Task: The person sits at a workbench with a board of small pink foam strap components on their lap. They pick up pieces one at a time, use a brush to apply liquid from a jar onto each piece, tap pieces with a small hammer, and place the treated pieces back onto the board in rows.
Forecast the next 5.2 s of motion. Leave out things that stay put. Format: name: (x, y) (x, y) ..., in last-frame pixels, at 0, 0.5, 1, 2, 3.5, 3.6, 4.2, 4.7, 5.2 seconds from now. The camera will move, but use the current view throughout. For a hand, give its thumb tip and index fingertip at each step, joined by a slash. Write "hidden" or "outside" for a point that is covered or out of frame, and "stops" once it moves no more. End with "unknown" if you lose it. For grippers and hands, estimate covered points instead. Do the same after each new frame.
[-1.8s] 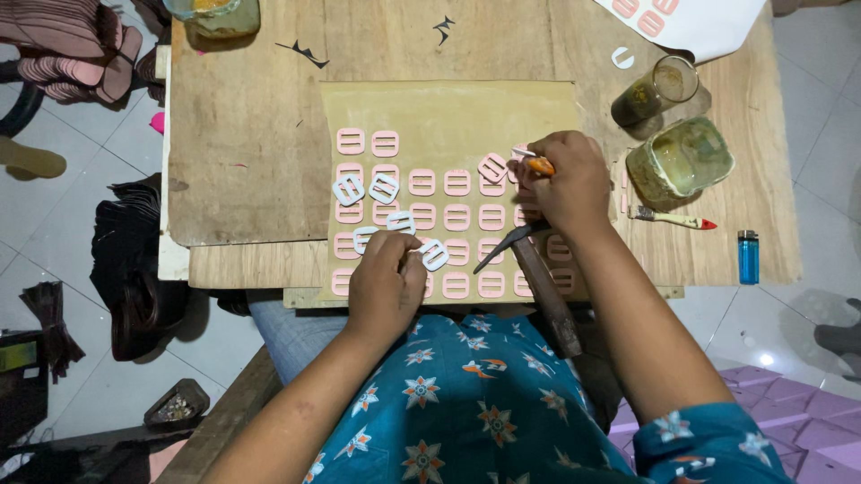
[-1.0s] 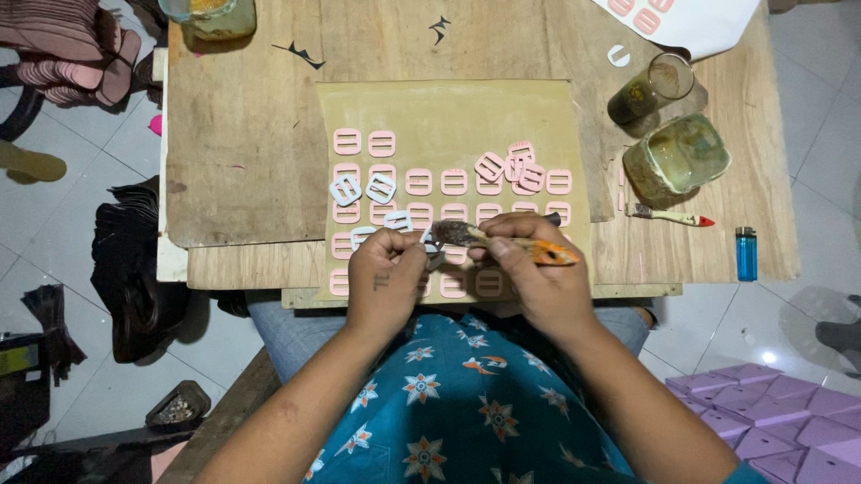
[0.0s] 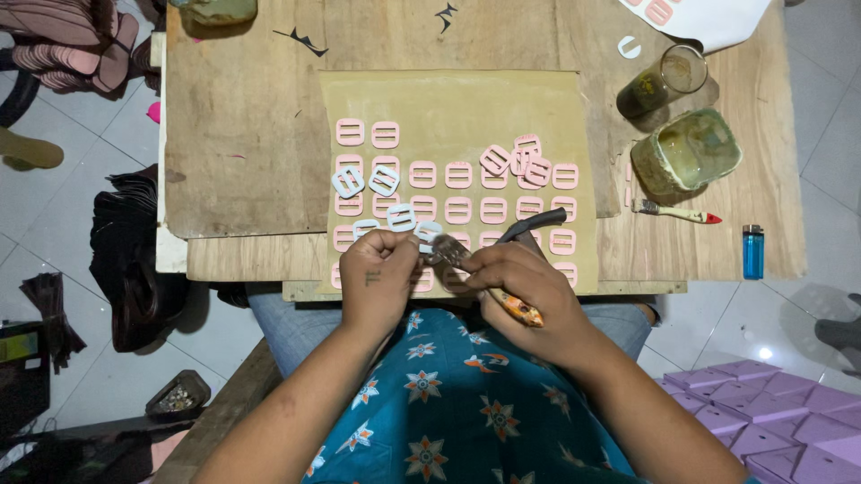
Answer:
orange-handled glue brush: (490, 282) (534, 246) (681, 238) (513, 247) (545, 256) (537, 267) (520, 274) (515, 283) (559, 255)
pink and white slotted foam piece: (428, 235) (432, 243) (453, 210) stops
pink and white slotted foam piece: (537, 171) (537, 171) (537, 171) (478, 243) (463, 240) (458, 238) (461, 237) (457, 237) (445, 228)
left hand: (415, 238)/(419, 246) (418, 244)/(422, 251) (436, 213)/(433, 213) (470, 263)/(474, 228) (448, 254)/(456, 238) (445, 251)/(452, 235) (445, 253)/(458, 230) (441, 244)/(447, 234) (427, 236)/(433, 234)
right hand: (483, 301)/(473, 284) (520, 252)/(521, 241) (644, 228)/(645, 211) (509, 257)/(511, 237) (532, 267)/(542, 253) (525, 272)/(534, 258) (507, 283)/(516, 267) (502, 292)/(510, 276) (543, 263)/(556, 247)

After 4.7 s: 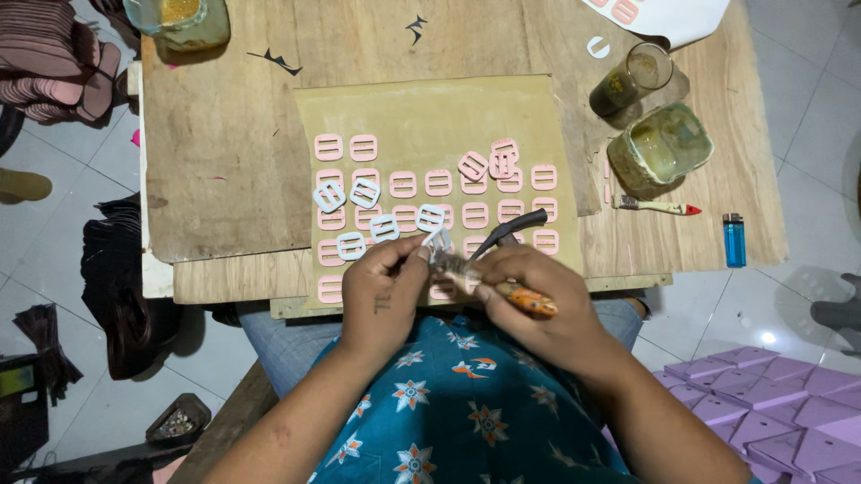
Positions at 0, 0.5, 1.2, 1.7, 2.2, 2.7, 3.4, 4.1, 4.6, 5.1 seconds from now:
orange-handled glue brush: (498, 286) (540, 256) (643, 264) (542, 193) (508, 185) (738, 150) (699, 172) (523, 254) (500, 279) (487, 295)
pink and white slotted foam piece: (437, 245) (426, 237) (403, 181) (405, 189) stops
pink and white slotted foam piece: (502, 163) (502, 163) (502, 163) (502, 163) (499, 172) (420, 259) (410, 253) (439, 248) stops
left hand: (423, 252)/(430, 242) (410, 245)/(416, 243) (393, 184)/(392, 171) (391, 195)/(389, 193) (420, 230)/(418, 208) (406, 265)/(421, 257) (396, 261)/(402, 256) (430, 261)/(436, 250) (429, 262)/(439, 251) (421, 256)/(428, 251)
right hand: (485, 297)/(492, 281) (525, 265)/(537, 249) (634, 250)/(634, 244) (530, 201)/(536, 185) (504, 196)/(506, 172) (723, 132)/(721, 135) (675, 169)/(670, 161) (499, 265)/(503, 245) (481, 286)/(482, 267) (466, 302)/(468, 283)

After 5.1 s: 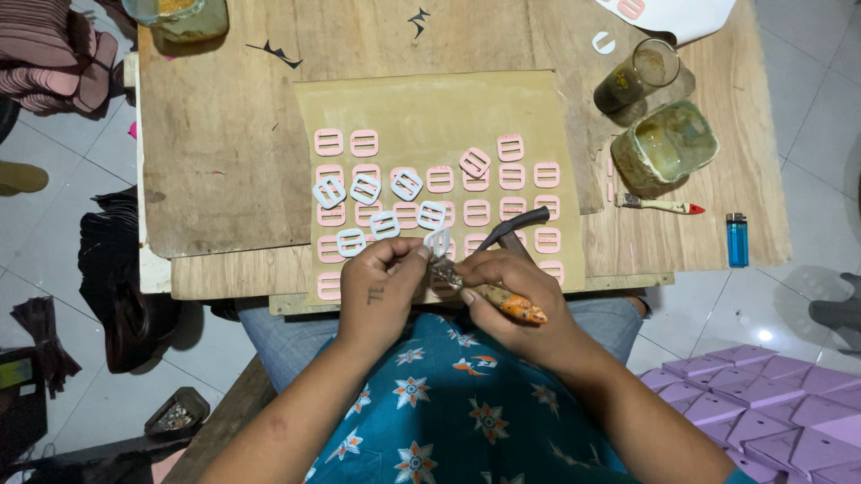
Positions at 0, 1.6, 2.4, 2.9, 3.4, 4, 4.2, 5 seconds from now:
orange-handled glue brush: (490, 293) hidden (708, 141) (736, 141) (535, 245) (515, 264) (509, 276) (521, 232)
pink and white slotted foam piece: (437, 242) (392, 146) stops
pink and white slotted foam piece: (475, 163) (475, 163) (476, 163) (444, 189) (462, 233) (464, 228) (458, 228) (470, 254)
left hand: (423, 253)/(430, 247) (382, 149)/(378, 144) (478, 177)/(475, 169) (430, 194)/(435, 182) (447, 239)/(451, 231) (451, 244)/(460, 234) (442, 236)/(450, 234) (446, 247)/(457, 248)
right hand: (468, 299)/(470, 280) outside (684, 145)/(700, 136) (706, 145)/(714, 133) (513, 253)/(515, 236) (496, 268)/(498, 252) (488, 284)/(490, 267) (503, 252)/(497, 241)

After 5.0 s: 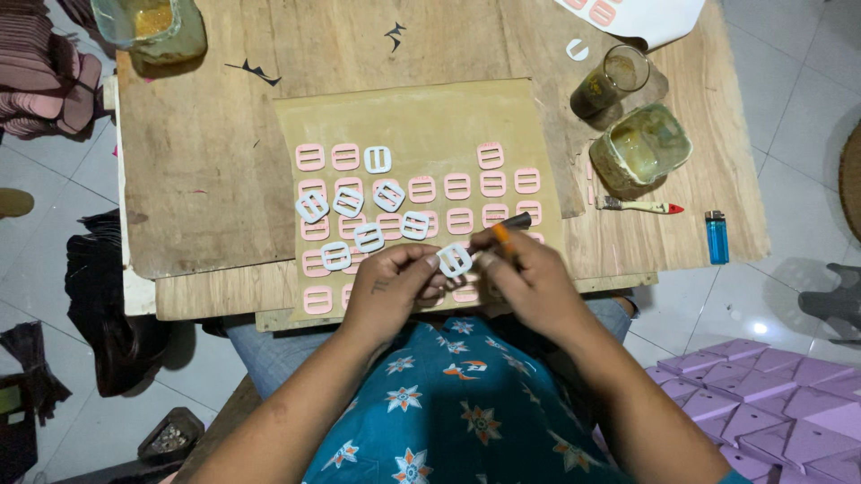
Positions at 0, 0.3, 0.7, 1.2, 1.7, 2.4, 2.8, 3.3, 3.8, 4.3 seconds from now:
orange-handled glue brush: (502, 238) (482, 228) (481, 195) (650, 239) (667, 223) (658, 210) stops
pink and white slotted foam piece: (389, 195) (389, 195) (389, 195) (389, 195) (389, 195) (389, 195) (390, 195) (414, 155) (426, 154) (421, 157)
pink and white slotted foam piece: (455, 261) (445, 255) (460, 224) stops
left hand: (431, 255)/(443, 256) (421, 258)/(433, 253) (399, 265)/(408, 251) (263, 249)/(265, 240) (251, 228)/(249, 230) (262, 209)/(254, 227) stops
right hand: (487, 258)/(481, 247) (464, 249)/(466, 244) (490, 211)/(488, 197) (672, 217)/(625, 220) (689, 219)/(657, 214) (522, 224)/(522, 218) (398, 219)/(405, 195) (429, 156)/(434, 151) (430, 136)/(433, 136) (421, 137)/(428, 137)

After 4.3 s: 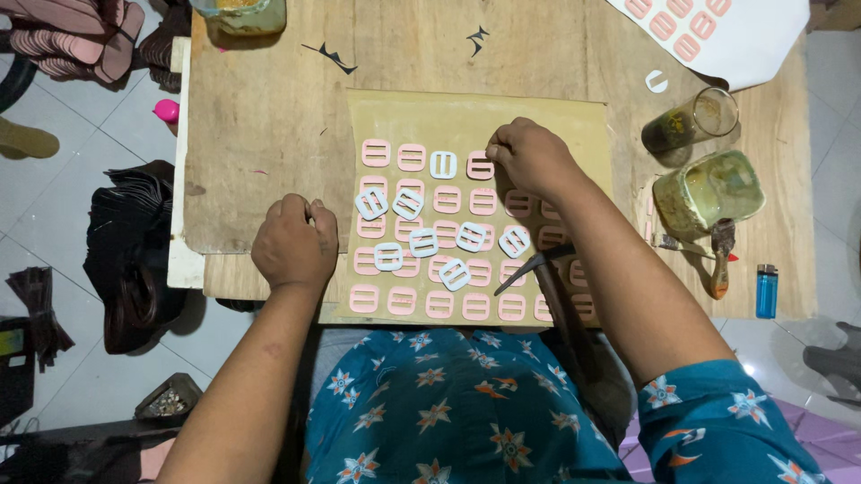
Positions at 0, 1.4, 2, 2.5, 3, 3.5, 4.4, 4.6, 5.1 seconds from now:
pink and white slotted foam piece: (480, 165) (447, 202) stops
pink and white slotted foam piece: (444, 165) (444, 165) (444, 170) (446, 169) (457, 159) (469, 163) (461, 177) (461, 179) (472, 155)
right hand: (483, 145)/(488, 146) (451, 223)/(460, 215) (447, 170)/(450, 157) (435, 182)/(448, 155) (466, 155)/(470, 147) (478, 164)/(479, 157) (478, 171)/(475, 168) (481, 166)/(477, 170) (485, 156)/(484, 145)

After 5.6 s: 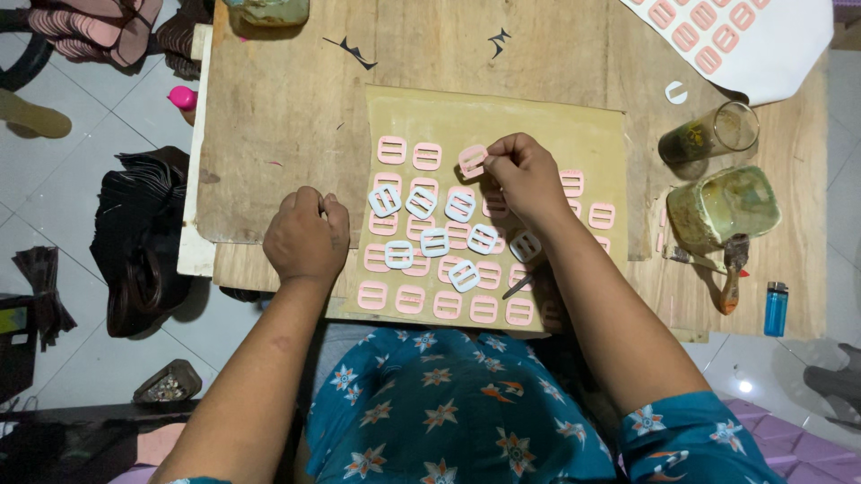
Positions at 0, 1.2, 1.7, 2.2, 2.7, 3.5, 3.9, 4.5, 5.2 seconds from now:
pink and white slotted foam piece: (460, 206) (460, 206) (460, 206) (460, 206) (460, 206) (471, 207) (517, 178) (505, 167) (501, 169)
right hand: (483, 154)/(488, 146) (478, 164)/(487, 163) (478, 165)/(487, 166) (476, 164)/(486, 166) (474, 167)/(474, 165) (474, 211)/(490, 206) (523, 186)/(530, 179) (516, 168)/(521, 160) (511, 165)/(529, 156)

